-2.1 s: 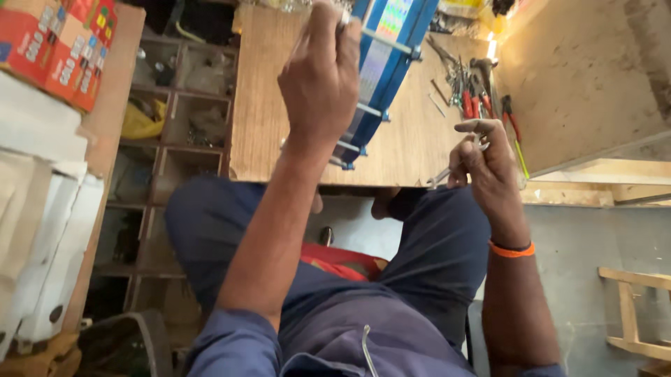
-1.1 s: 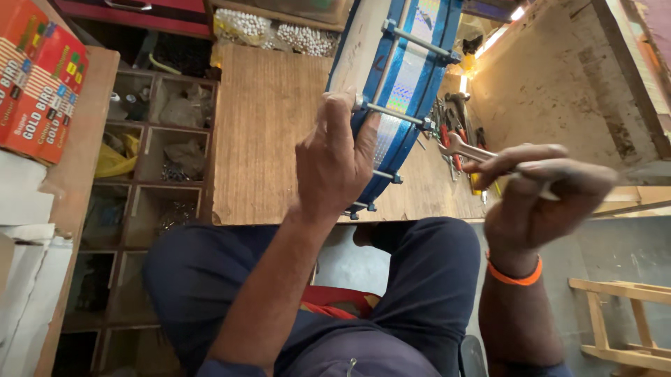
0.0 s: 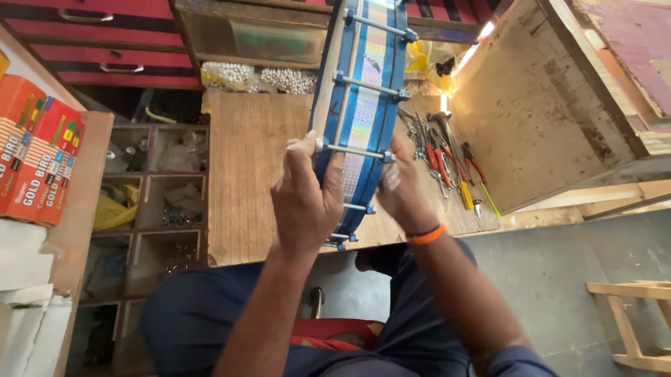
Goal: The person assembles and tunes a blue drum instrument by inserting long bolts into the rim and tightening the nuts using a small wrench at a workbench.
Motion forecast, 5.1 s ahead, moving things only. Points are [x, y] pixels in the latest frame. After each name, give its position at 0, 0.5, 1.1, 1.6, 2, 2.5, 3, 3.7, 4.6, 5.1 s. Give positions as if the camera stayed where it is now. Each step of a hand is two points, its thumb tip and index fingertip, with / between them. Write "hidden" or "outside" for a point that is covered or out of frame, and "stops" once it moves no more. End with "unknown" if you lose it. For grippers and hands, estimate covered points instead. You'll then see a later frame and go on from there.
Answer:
blue drum with metal bolts: [360, 117] [361, 110] [360, 119] [363, 119] [357, 123] [361, 118] [361, 115] [346, 104] [361, 118] [359, 119]
silver open-ended wrench: [391, 176] [406, 202] [454, 193] [408, 197] [435, 98] [411, 195] [442, 126] [411, 181] [418, 188] [421, 128]
small metal ring spanner: [318, 146] [314, 145] [315, 150] [319, 151] [314, 153] [319, 152] [316, 150] [298, 140] [323, 151] [323, 153]
left hand: [340, 154]/[317, 140] [336, 157]/[311, 140] [333, 160]/[313, 146] [338, 161]/[318, 146] [334, 159]/[313, 145] [338, 160]/[319, 147] [336, 161]/[314, 146] [328, 148]/[300, 132] [341, 161]/[320, 148] [344, 164]/[323, 152]
right hand: [386, 136]/[383, 120] [424, 180]/[418, 182] [476, 188]/[492, 187] [398, 228]/[401, 223] [446, 88]/[447, 79] [400, 220]/[403, 218] [466, 106]/[467, 99] [397, 188]/[396, 185] [412, 210]/[412, 210] [434, 105]/[432, 93]

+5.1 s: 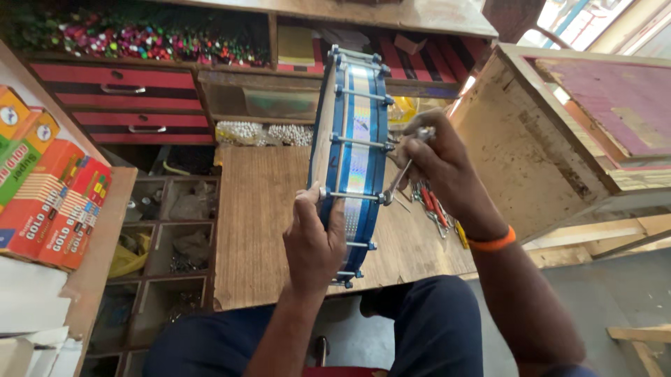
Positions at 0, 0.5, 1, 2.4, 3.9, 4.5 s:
blue drum with metal bolts: [351, 162] [351, 161] [352, 165] [351, 164] [345, 172] [346, 186]
silver open-ended wrench: [406, 168] [410, 217] [410, 173] [409, 198] [356, 279] [367, 279]
small metal ring spanner: [322, 193] [323, 193] [318, 193] [321, 190] [318, 196] [307, 166]
left hand: [340, 201]/[321, 192] [339, 201]/[320, 192] [338, 201]/[316, 189] [341, 199]/[321, 189] [328, 202]/[324, 199] [307, 179]/[310, 166]
right hand: [415, 148]/[412, 138] [413, 233]/[412, 232] [416, 159]/[417, 152] [417, 183]/[418, 173] [348, 283]/[348, 273] [358, 278]/[357, 285]

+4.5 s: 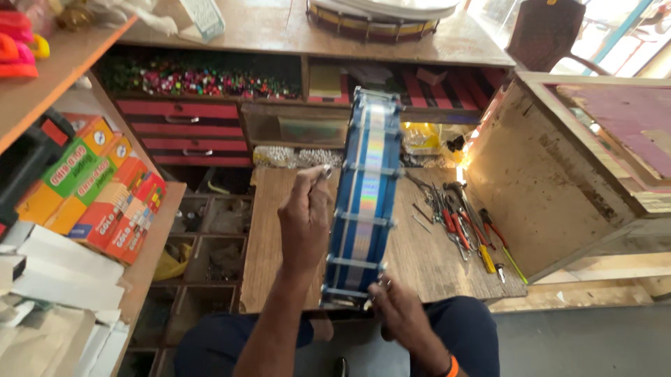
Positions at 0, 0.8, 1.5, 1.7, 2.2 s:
blue drum with metal bolts: [364, 197] [371, 189] [366, 181] stops
silver open-ended wrench: [382, 285] [384, 278] [421, 235] [408, 244] [410, 199]
small metal ring spanner: [325, 173] [336, 204] stops
left hand: [324, 184]/[327, 174] [353, 212]/[334, 198] [356, 213]/[340, 204] stops
right hand: [372, 284]/[372, 291] [377, 279]/[376, 281] [423, 239]/[427, 244] [398, 265]/[398, 264] [418, 177]/[414, 179]

